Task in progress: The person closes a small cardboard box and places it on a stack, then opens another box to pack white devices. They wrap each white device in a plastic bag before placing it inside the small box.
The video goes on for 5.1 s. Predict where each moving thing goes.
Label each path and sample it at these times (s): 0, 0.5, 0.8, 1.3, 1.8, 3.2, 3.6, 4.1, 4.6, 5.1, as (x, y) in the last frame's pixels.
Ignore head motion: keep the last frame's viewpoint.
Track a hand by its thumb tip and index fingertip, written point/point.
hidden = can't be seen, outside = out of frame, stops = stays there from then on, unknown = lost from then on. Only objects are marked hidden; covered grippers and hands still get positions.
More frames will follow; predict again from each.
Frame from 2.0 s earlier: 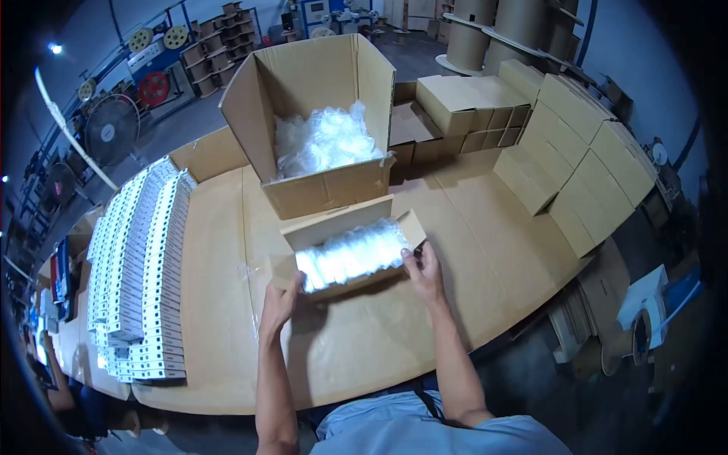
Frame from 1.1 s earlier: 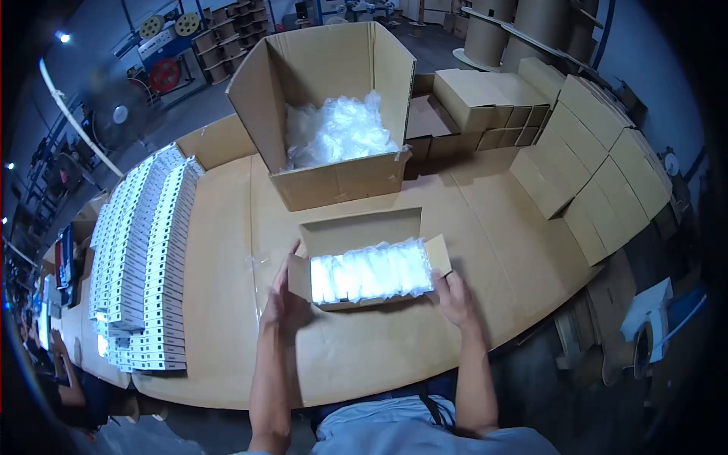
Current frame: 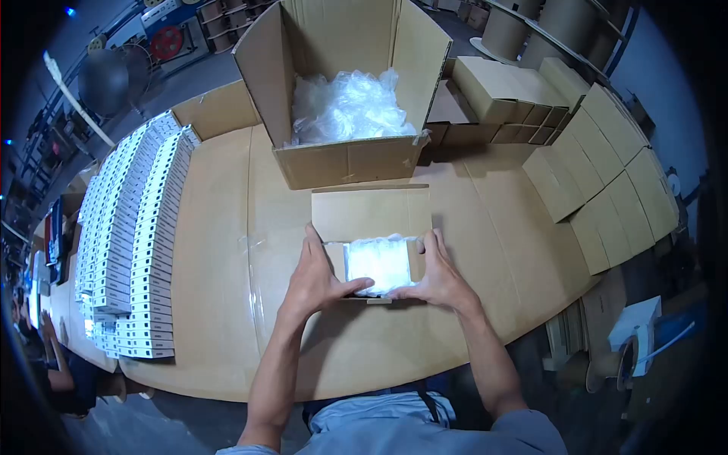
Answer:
small cardboard box: (375, 264) (375, 263) (379, 268) (378, 269) (376, 268) (378, 270) (381, 269) (511, 266) (584, 252) (586, 243)
left hand: (369, 285)/(305, 226) (368, 279)/(316, 229) (339, 281)/(320, 264) (341, 293)/(329, 279) (326, 288)/(336, 287) (371, 300)/(352, 264) (370, 295)/(369, 260) (487, 208)/(487, 190) (506, 84)/(479, 65) (506, 93)/(482, 83)
right hand: (391, 296)/(419, 247) (379, 282)/(420, 240) (397, 283)/(438, 258) (390, 311)/(397, 296) (432, 287)/(433, 281) (386, 311)/(405, 284) (381, 299)/(392, 255) (518, 297)/(532, 267) (575, 264)/(592, 248) (577, 251)/(594, 237)

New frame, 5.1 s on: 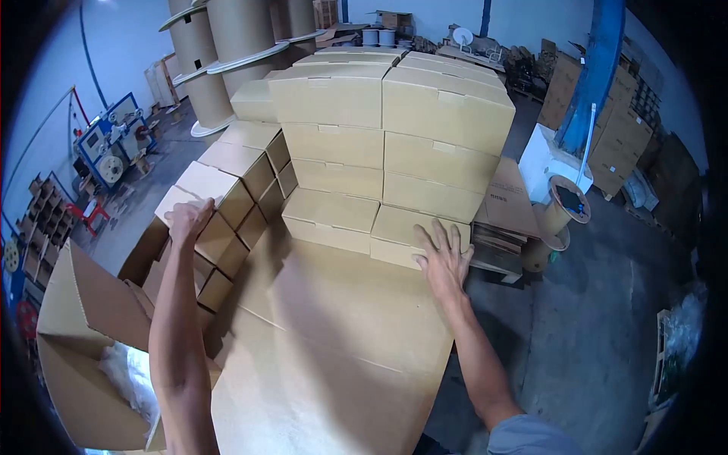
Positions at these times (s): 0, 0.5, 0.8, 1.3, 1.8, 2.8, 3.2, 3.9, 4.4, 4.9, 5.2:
small cardboard box: (196, 218) (178, 220) (114, 178) (253, 434) (227, 446) outside outside (206, 440) stops
left hand: (210, 203)/(190, 213) (178, 197)/(150, 207) (108, 162)/(95, 170) outside outside outside outside outside unknown
right hand: (417, 259)/(420, 228) (416, 255)/(424, 227) (416, 263)/(426, 226) outside/(306, 351) outside/(245, 401) outside/(236, 454) (244, 424)/(225, 414) (213, 404)/(202, 387) outside/(203, 426) outside outside

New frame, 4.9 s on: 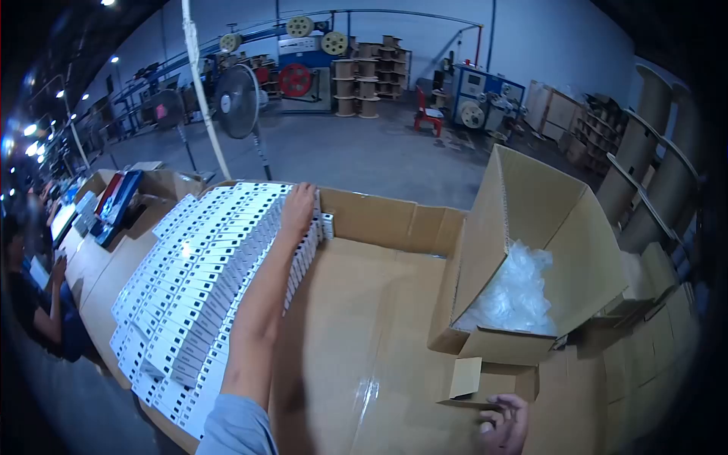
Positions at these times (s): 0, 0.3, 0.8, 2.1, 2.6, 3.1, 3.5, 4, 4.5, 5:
white square device: (305, 205) (308, 202) (342, 284) (556, 402) (605, 324) (535, 426) (507, 447) (505, 441) stops
clear plastic bag: hidden hidden hidden (509, 265) (564, 328) (501, 440) outside (490, 439) (476, 453) outside
left hand: (309, 200)/(313, 188) (314, 199)/(316, 187) (322, 298)/(319, 285) (517, 259)/(512, 258) (566, 307)/(555, 315) (505, 413)/(497, 417) (492, 434)/(486, 438) (482, 446)/(476, 444) (452, 450)/outside outside/(494, 446)
right hand: (485, 422)/(497, 396) (446, 438)/(456, 410) (441, 450)/(452, 410) (554, 420)/(554, 412) (587, 346)/(594, 324) (534, 441)/(527, 440) outside (503, 454)/(492, 449) stops

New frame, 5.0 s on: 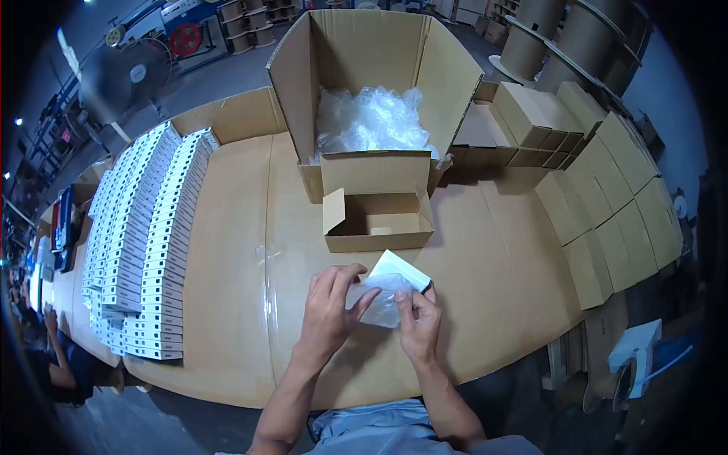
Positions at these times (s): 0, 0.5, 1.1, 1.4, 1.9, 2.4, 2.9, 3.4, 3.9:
white square device: (397, 279) (396, 290) (388, 306) (392, 307) (405, 306) (428, 280) (358, 311) (363, 295) (358, 289)
clear plastic bag: (379, 301) (369, 311) (366, 317) (359, 323) (368, 305) (362, 319) (372, 334) (373, 335) (361, 332)
left hand: (373, 292)/(362, 270) (362, 287)/(354, 281) (363, 278)/(355, 278) (359, 273)/(367, 262) (343, 306)/(325, 267) (367, 329)/(349, 307) (373, 335)/(363, 309) (374, 329)/(361, 302) (337, 303)/(345, 296)
right hand: (397, 293)/(395, 296) (399, 297)/(399, 306) (379, 319)/(386, 314) (381, 322)/(389, 318) (391, 316)/(396, 315) (434, 302)/(438, 281) (377, 309)/(362, 288) (375, 282)/(384, 262) (386, 308)/(392, 282)

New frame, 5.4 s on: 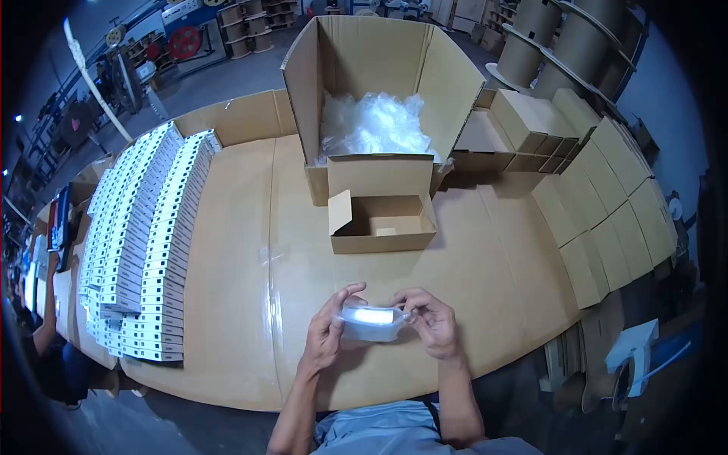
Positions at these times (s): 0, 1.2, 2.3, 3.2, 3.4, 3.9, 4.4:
small cardboard box: (381, 217) (381, 217) (378, 215) (380, 220) (377, 218) (385, 208) (387, 203)
white square device: (369, 321) (364, 313) (396, 207) (427, 210) (424, 209) (424, 203) (428, 203)
clear plastic bag: (370, 323) (364, 310) (396, 204) (427, 206) (424, 205) (423, 200) (429, 202)
left hand: (341, 318)/(348, 283) (339, 307)/(353, 311) (372, 268)/(373, 238) (368, 249)/(373, 231) (368, 244)/(376, 230) (387, 239)/(386, 219) (185, 354)/(167, 346)
right hand: (404, 314)/(402, 310) (404, 314)/(400, 304) (407, 229)/(418, 224) (436, 223)/(442, 213) (429, 219)/(435, 211) (430, 211)/(435, 210) (439, 215)/(445, 195)

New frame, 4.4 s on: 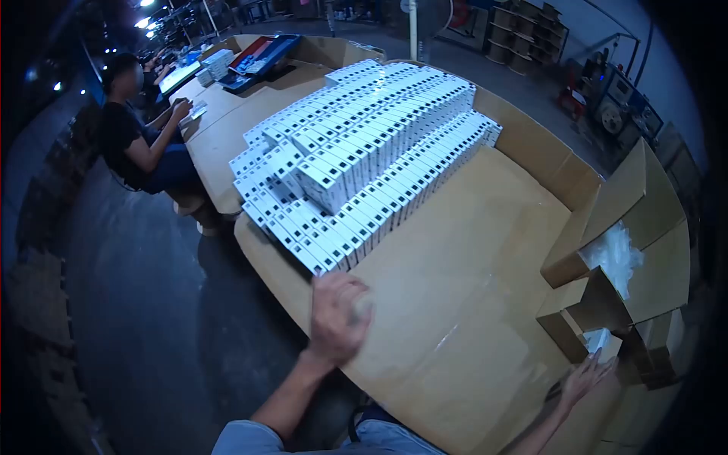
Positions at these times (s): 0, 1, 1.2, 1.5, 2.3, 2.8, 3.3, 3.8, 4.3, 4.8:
white square device: hidden (382, 263) (475, 331) (556, 390) (664, 310) (655, 258) (665, 263) (616, 348) (562, 393) (550, 400)
clear plastic bag: hidden hidden hidden hidden (628, 254) (631, 252) (650, 266) (594, 351) (537, 402) (533, 406)
left hand: (370, 307)/(366, 289) (363, 289)/(369, 286) (451, 356)/(461, 356) (570, 373)/(582, 358) (629, 247)/(623, 242) (622, 234)/(622, 232) (659, 254)/(653, 248) (603, 324)/(597, 326) (550, 382)/(551, 367) (541, 398)/(552, 394)
right hand: (594, 357)/(606, 347) (496, 375)/(519, 345) (492, 389)/(515, 348) (551, 397)/(552, 389) (650, 320)/(657, 310) (645, 257)/(646, 258) (659, 271)/(655, 269) (604, 359)/(596, 361) (545, 404)/(546, 402) (534, 406)/(532, 408)

